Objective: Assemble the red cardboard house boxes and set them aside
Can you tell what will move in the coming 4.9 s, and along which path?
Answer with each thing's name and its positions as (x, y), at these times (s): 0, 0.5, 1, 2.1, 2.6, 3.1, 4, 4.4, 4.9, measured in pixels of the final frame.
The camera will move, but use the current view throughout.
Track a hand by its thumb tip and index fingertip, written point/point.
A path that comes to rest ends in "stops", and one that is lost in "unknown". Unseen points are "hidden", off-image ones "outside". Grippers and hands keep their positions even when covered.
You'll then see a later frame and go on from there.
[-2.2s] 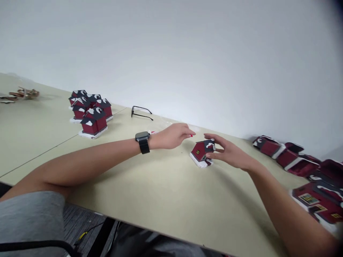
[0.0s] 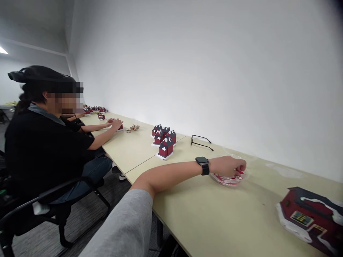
red cardboard house box with snowy roof: hidden hidden (316, 218) (319, 219) (332, 221) (339, 224) (334, 228) (279, 222) (192, 168)
small red and white striped awning piece: (240, 172) (241, 172) (245, 161) hidden (315, 204) (323, 210) (309, 219) (253, 210) (180, 166)
left hand: (237, 173)/(242, 174) (236, 173)/(242, 174) (245, 164)/(248, 166) (304, 205)/(313, 213) (303, 201)/(322, 211) (324, 213)/(316, 174) (325, 230)/(309, 202) (259, 214)/(277, 205) (187, 149)/(193, 148)

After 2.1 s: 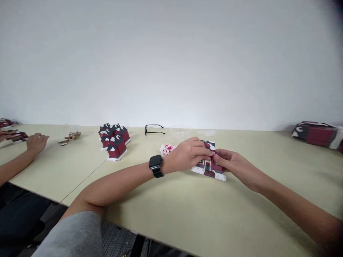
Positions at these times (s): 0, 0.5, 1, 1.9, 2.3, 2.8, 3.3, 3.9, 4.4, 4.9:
red cardboard house box with snowy roof: (210, 162) (213, 161) (214, 161) (212, 165) (190, 177) (137, 163) (133, 151) (109, 143) stops
red cardboard house box with snowy roof: hidden hidden hidden outside outside outside outside outside outside (288, 174)
small red and white striped awning piece: hidden (213, 152) (215, 154) (211, 163) (185, 174) (130, 164) hidden hidden hidden hidden
left hand: (209, 155)/(214, 158) (207, 153)/(216, 154) (215, 156)/(211, 133) (215, 166)/(211, 152) (188, 175)/(198, 162) (132, 145)/(140, 141) (138, 154)/(143, 149) (122, 139)/(125, 140) (178, 146)/(176, 144) (174, 149)/(174, 148)
right hand: (210, 154)/(209, 161) (213, 150)/(204, 156) (217, 153)/(206, 149) (210, 165)/(211, 156) (209, 163)/(202, 159) (212, 155)/(204, 151) (209, 156)/(204, 152) (209, 158)/(207, 153) unknown

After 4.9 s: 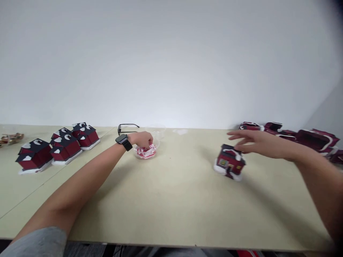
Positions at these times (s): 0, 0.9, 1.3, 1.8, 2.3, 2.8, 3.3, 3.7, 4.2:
red cardboard house box with snowy roof: (230, 162) (192, 150) (194, 147) (196, 147) (196, 147) (197, 146) (199, 148) stops
left hand: (149, 149)/(149, 148) (191, 147)/(187, 148) (192, 145)/(189, 149) (192, 148)/(186, 152) (192, 149)/(187, 152) (193, 149)/(187, 153) (191, 151)/(188, 136) (193, 150)/(194, 145) (192, 152)/(193, 146)
right hand: (234, 144)/(227, 135) (190, 152)/(192, 138) (188, 152)/(193, 134) (188, 152)/(192, 134) (189, 152)/(191, 134) (188, 152)/(191, 134) (188, 154)/(190, 136) (189, 154)/(190, 136) (189, 157)/(189, 137)

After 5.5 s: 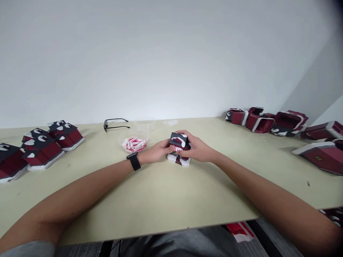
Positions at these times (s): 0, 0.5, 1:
red cardboard house box with snowy roof: (180, 148) (180, 149) (165, 165)
left hand: (178, 147)/(180, 145) (179, 148)/(177, 147) (184, 145)/(185, 138)
right hand: (177, 153)/(174, 134) (176, 153)/(175, 137) (182, 131)/(173, 133)

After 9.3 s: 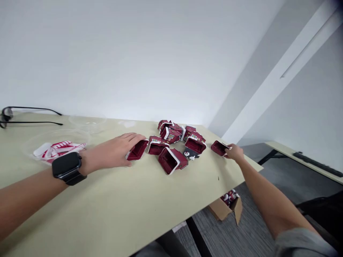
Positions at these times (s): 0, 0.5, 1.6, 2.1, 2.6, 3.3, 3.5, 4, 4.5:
red cardboard house box with snowy roof: (137, 148) (128, 153) (124, 154) (132, 144) (132, 144) hidden hidden hidden hidden
red cardboard house box with snowy roof: (220, 148) (180, 121) (154, 140) (134, 164) (137, 159) (148, 151) (150, 149) (149, 151) (147, 152)
left hand: (132, 160)/(147, 142) (147, 145)/(144, 125) (131, 141)/(117, 153) (81, 142)/(72, 140) (73, 147)/(65, 143) (140, 141)/(142, 141) (141, 139)/(143, 140) (146, 142)/(144, 145) (136, 140)/(142, 147)
right hand: (221, 146)/(223, 145) (193, 121)/(189, 114) (149, 149)/(166, 126) (134, 175)/(145, 134) (136, 169)/(150, 133) (159, 150)/(146, 144) (161, 148)/(147, 142) (161, 149)/(146, 144) (159, 150)/(144, 145)

